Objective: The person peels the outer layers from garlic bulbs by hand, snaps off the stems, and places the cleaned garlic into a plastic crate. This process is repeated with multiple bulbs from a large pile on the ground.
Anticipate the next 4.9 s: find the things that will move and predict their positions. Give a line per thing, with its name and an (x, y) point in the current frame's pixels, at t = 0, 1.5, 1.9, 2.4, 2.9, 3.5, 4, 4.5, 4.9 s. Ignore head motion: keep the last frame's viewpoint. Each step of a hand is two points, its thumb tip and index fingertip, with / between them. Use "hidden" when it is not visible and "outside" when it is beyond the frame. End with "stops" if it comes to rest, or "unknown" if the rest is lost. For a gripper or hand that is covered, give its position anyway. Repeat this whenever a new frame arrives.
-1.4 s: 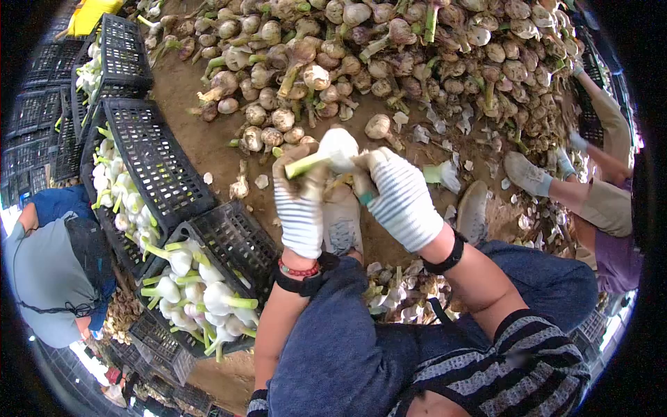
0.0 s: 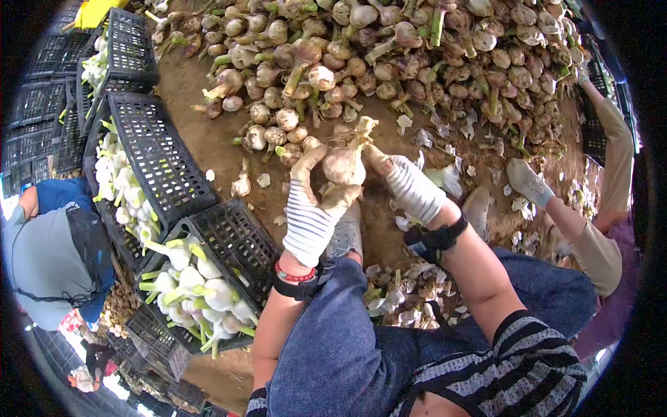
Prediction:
large garlic bulb with short stem: (344, 165) (340, 167) (343, 160) (334, 150) (330, 183) (288, 196) (309, 205) (333, 207) (341, 214)
pinkish garlic bulb with green stem: hidden hidden hidden hidden (342, 152) (342, 152) (345, 151) (332, 173) (338, 173)
left hand: (354, 191)/(323, 149) (314, 158)/(316, 154) (339, 173)/(331, 161) (321, 171)/(315, 156) (313, 168)/(314, 142) (273, 184)/(269, 165) (306, 177)/(302, 164) (347, 185)/(321, 157) (348, 185)/(331, 158)
right hand: (372, 156)/(351, 151) (389, 184)/(379, 180) (380, 162)/(379, 137) (364, 158)/(364, 152) (411, 175)/(411, 163) (378, 170)/(366, 149) (365, 153)/(358, 128) (403, 155)/(394, 133) (352, 160)/(339, 154)

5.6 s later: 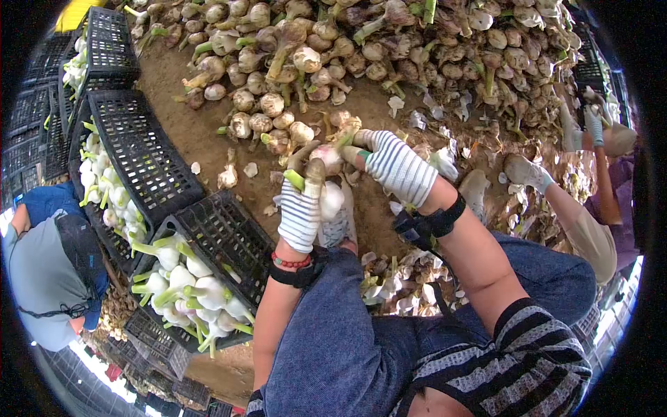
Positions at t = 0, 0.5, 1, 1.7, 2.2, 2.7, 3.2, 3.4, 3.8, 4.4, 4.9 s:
large garlic bulb with short stem: (329, 199) (339, 192) (342, 194) hidden hidden (313, 193) (334, 198) (335, 196) (326, 192) (306, 189) (310, 189)
pinkish garlic bulb with green stem: (326, 158) (337, 151) (355, 164) (342, 155) (345, 151) (319, 147) (337, 153) (356, 157) (349, 155) (314, 152) (319, 150)
left hand: (316, 160)/(318, 146) (335, 158)/(321, 133) (359, 188)/(336, 145) (326, 152)/(313, 146) (334, 167)/(325, 134) (307, 161)/(299, 147) (336, 172)/(334, 160) (330, 175)/(328, 169) (317, 164)/(316, 157) (286, 167)/(300, 155) (292, 165)/(300, 156)
right hand: (343, 154)/(335, 154) (360, 138)/(347, 140) (370, 158)/(362, 156) (362, 172)/(358, 166) (373, 181)/(359, 163) (423, 154)/(417, 134) (358, 148)/(361, 133) (391, 141)/(399, 127) (368, 168)/(367, 142) (404, 159)/(405, 139) (339, 168)/(351, 155)

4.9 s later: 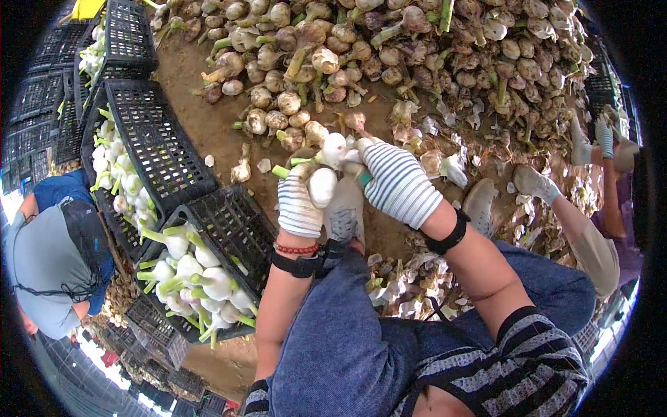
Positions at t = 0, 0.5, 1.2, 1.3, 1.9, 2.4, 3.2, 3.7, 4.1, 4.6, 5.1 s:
large garlic bulb with short stem: (322, 187) (308, 188) (315, 187) (321, 185) (316, 189) (151, 253) hidden hidden hidden hidden hidden
pinkish garlic bulb with green stem: (333, 149) (319, 149) (326, 148) (330, 146) (324, 147) hidden hidden hidden hidden hidden hidden
small pinkish garlic bulb: (355, 121) (355, 121) (355, 121) (355, 121) (355, 121) (355, 121) (355, 121) (354, 124) (335, 167) (342, 170) (348, 164)
left hand: (306, 162)/(314, 154) (295, 163)/(311, 151) (301, 163)/(312, 154) (307, 164)/(304, 150) (304, 164)/(303, 152) (120, 255)/(123, 237) (314, 175)/(318, 158) (318, 169)/(314, 152) (347, 181)/(328, 152) (355, 185)/(336, 158) (354, 182)/(340, 153)
right hand: (352, 168)/(364, 156) (427, 145)/(421, 132) (425, 266)/(414, 260) (401, 222)/(401, 214) (431, 129)/(411, 122) (397, 221)/(391, 213) (404, 229)/(404, 218) (364, 137)/(370, 123) (396, 117)/(355, 128) (350, 153)/(343, 152) (361, 154)/(352, 149)

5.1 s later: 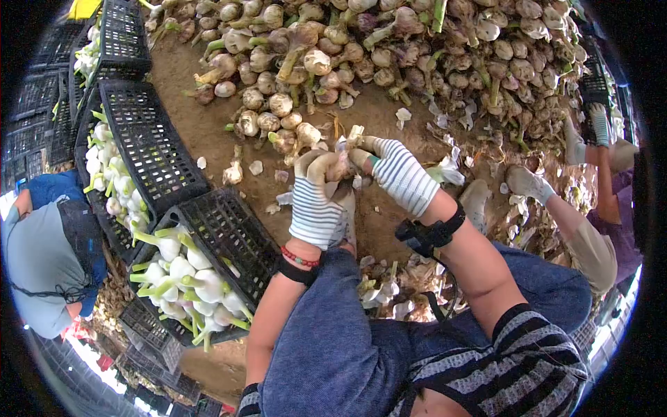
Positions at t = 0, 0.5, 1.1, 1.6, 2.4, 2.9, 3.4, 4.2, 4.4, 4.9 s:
small pinkish garlic bulb: (340, 165) (337, 163) (337, 186) (347, 173) (345, 168) (330, 179) (306, 170) hidden hidden hidden
tan garlic bulb with thin stem: (307, 134) (307, 134) (307, 134) (307, 134) (307, 134) (307, 134) (307, 134) (315, 162) (325, 166) (330, 164)
left hand: (345, 183)/(332, 154) (319, 148)/(342, 153) (321, 161)/(323, 159) (337, 165)/(334, 156) (336, 168)/(335, 156) (310, 161)/(314, 157) (274, 169)/(286, 154) (317, 174)/(300, 147) (333, 180)/(307, 149) (340, 177)/(316, 146)
right hand: (352, 155)/(344, 150) (353, 165)/(346, 164) (356, 201)/(353, 186) (347, 159)/(355, 154) (353, 150)/(347, 146) (350, 156)/(340, 152) (343, 175)/(338, 156) (329, 162)/(320, 146) (339, 154)/(333, 141) (347, 150)/(340, 150)

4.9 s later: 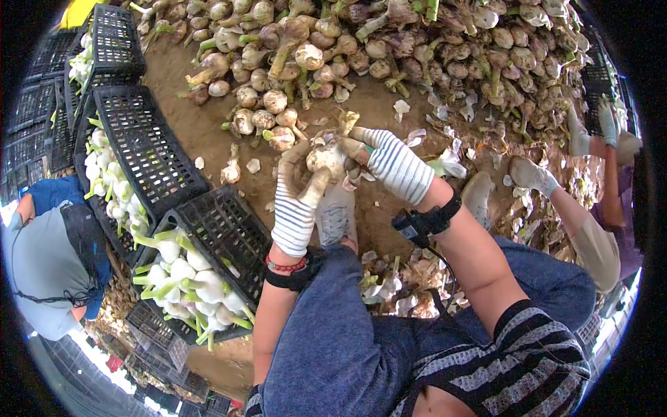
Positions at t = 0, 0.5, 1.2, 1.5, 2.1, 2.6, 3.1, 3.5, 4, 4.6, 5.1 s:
tan garlic bulb with thin stem: (326, 161) (323, 164) (330, 158) (330, 156) (292, 168) hidden hidden hidden hidden hidden hidden
dirty garlic bulb with green stem: (281, 138) (281, 138) (281, 138) (281, 138) (281, 138) (278, 143) (291, 174) (306, 174) (313, 173) (310, 171) (306, 158)
left hand: (334, 175)/(309, 144) (302, 148)/(322, 143) (313, 163)/(307, 152) (332, 173)/(326, 161) (320, 185)/(316, 176) (199, 223)/(174, 206) (313, 193)/(275, 159) (326, 193)/(287, 156) (332, 195)/(293, 153) (285, 157)/(280, 141) (291, 163)/(293, 157)
right hand: (340, 147)/(334, 147) (349, 152)/(340, 156) (380, 154)/(379, 132) (349, 159)/(354, 148) (358, 163)/(337, 131) (279, 144)/(275, 130) (316, 146)/(304, 151) (318, 155)/(317, 155) (326, 155)/(320, 152) (344, 174)/(330, 169) (388, 149)/(378, 145)

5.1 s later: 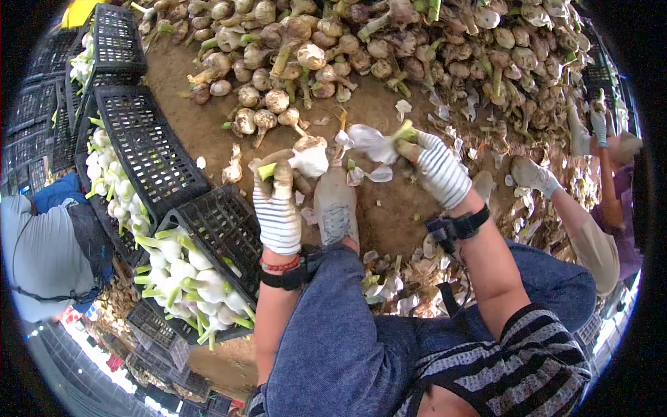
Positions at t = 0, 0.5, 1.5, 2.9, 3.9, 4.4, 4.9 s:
dirty garlic bulb with green stem: (308, 157) (323, 157) (314, 150) (155, 273) hidden hidden hidden
large brown garlic bulb with thick stem: (297, 30) (297, 30) (297, 30) (297, 30) (284, 38) (286, 161) (309, 167)
left hand: (293, 163)/(296, 156) (328, 177)/(321, 166) (315, 180)/(313, 166) (234, 229)/(235, 220) (286, 171)/(275, 150) (318, 175)/(268, 139) (328, 178)/(290, 151)
right hand: (390, 148)/(380, 145) (347, 154)/(351, 141) (335, 150)/(338, 132) (335, 137)/(330, 122) (287, 57)/(275, 48) (338, 117)/(301, 119) (317, 142)/(316, 126)

